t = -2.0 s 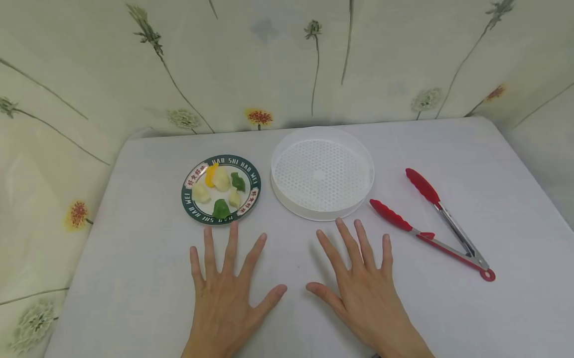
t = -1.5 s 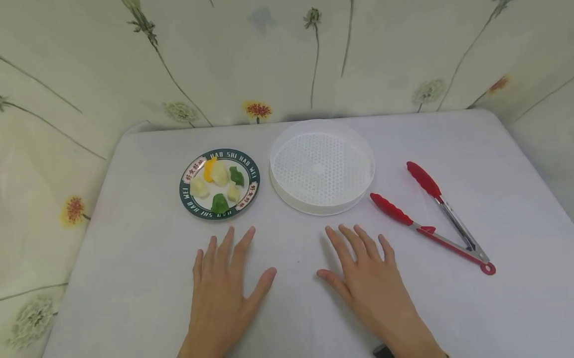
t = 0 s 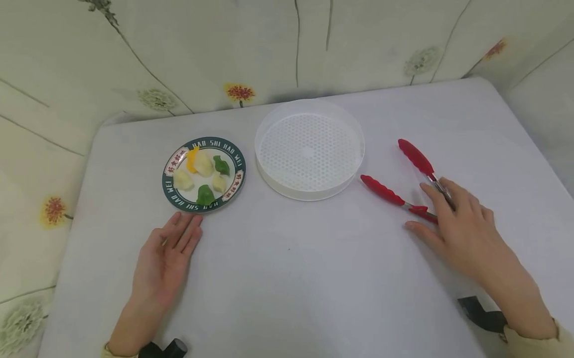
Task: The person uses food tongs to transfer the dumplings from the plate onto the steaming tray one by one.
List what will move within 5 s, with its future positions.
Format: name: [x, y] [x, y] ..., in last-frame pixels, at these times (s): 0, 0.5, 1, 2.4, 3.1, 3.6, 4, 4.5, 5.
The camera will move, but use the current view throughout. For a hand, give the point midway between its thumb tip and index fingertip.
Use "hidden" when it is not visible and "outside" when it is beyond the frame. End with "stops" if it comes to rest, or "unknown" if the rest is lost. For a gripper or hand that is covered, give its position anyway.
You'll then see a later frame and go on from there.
red and steel food tongs: [429, 197] [429, 198] [429, 196] [437, 188] [376, 187] [334, 194] [301, 198] [267, 200] [246, 198]
right hand: [423, 208] [429, 198] [426, 197] [438, 187] [382, 190] [338, 194] [309, 199] [277, 204] [258, 200]

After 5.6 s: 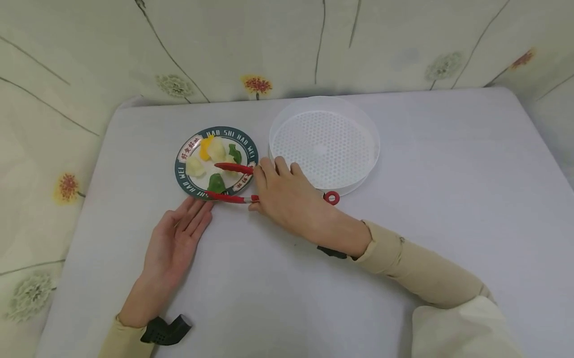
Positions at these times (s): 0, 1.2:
red and steel food tongs: [257, 185] [268, 179]
green dumpling: [216, 183] [223, 174]
right hand: [265, 189] [277, 185]

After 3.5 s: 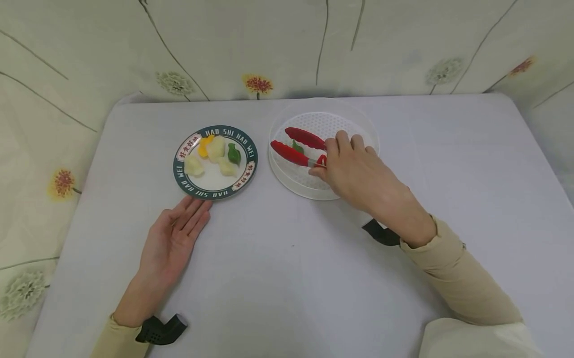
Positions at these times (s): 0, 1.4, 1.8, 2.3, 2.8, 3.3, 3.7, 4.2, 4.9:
red and steel food tongs: [324, 154] [268, 174] [263, 176] [262, 175] [264, 176] [265, 176] [273, 171] [311, 148] [341, 140]
white dumpling: [227, 167] [227, 167] [227, 167] [227, 167] [229, 168] [230, 168] [232, 161] [264, 131] [308, 127]
right hand: [336, 167] [280, 182] [274, 182] [273, 178] [277, 178] [278, 180] [285, 177] [321, 158] [351, 150]

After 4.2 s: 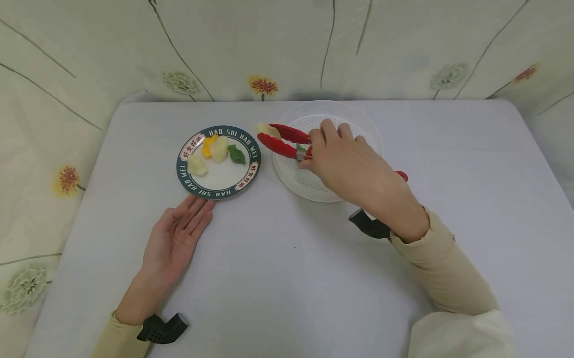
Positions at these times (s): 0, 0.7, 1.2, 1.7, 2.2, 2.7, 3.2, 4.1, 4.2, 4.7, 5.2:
red and steel food tongs: [314, 149] [345, 142] [345, 137] [346, 134] [316, 150] [284, 162] [269, 160] [270, 164] [270, 164] [281, 158] [309, 147]
white dumpling: [267, 130] [311, 127] stops
green dumpling: [236, 154] [236, 154] [236, 154] [236, 154] [236, 154] [236, 154] [236, 154] [236, 156] [235, 155] [238, 144] [265, 129]
right hand: [324, 159] [355, 153] [356, 148] [355, 146] [328, 159] [295, 170] [282, 169] [280, 170] [280, 169] [289, 162] [319, 154]

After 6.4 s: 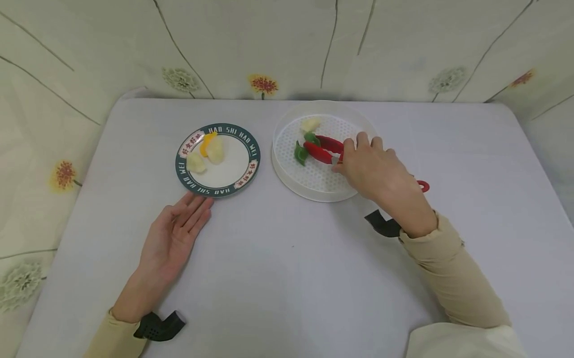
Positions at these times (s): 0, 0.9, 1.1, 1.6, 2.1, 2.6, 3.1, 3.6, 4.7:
red and steel food tongs: [350, 158] [334, 148] [314, 153] [274, 165] [256, 165] [253, 161] [258, 162] [274, 154] [358, 141]
white dumpling: [215, 150] [215, 150] [215, 150] [215, 150] [215, 150] [215, 150] [219, 149] [232, 137] [318, 114]
right hand: [354, 166] [345, 159] [325, 162] [285, 173] [268, 174] [264, 170] [270, 168] [284, 162] [365, 153]

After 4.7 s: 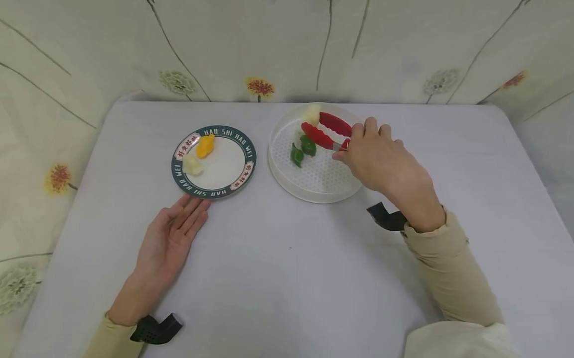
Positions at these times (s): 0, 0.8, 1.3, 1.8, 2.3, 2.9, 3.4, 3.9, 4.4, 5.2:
red and steel food tongs: [353, 142] [359, 155] [360, 145] [311, 153] [268, 167] [239, 174] [226, 173] [228, 173] [236, 173] [275, 163]
white dumpling: [312, 115] [322, 133] stops
white dumpling: [192, 165] [192, 165] [192, 165] [192, 165] [192, 165] [192, 165] [192, 165] [193, 165] [199, 164] [233, 149]
right hand: [360, 154] [365, 165] [365, 157] [322, 164] [281, 177] [249, 182] [238, 181] [238, 178] [245, 177] [286, 170]

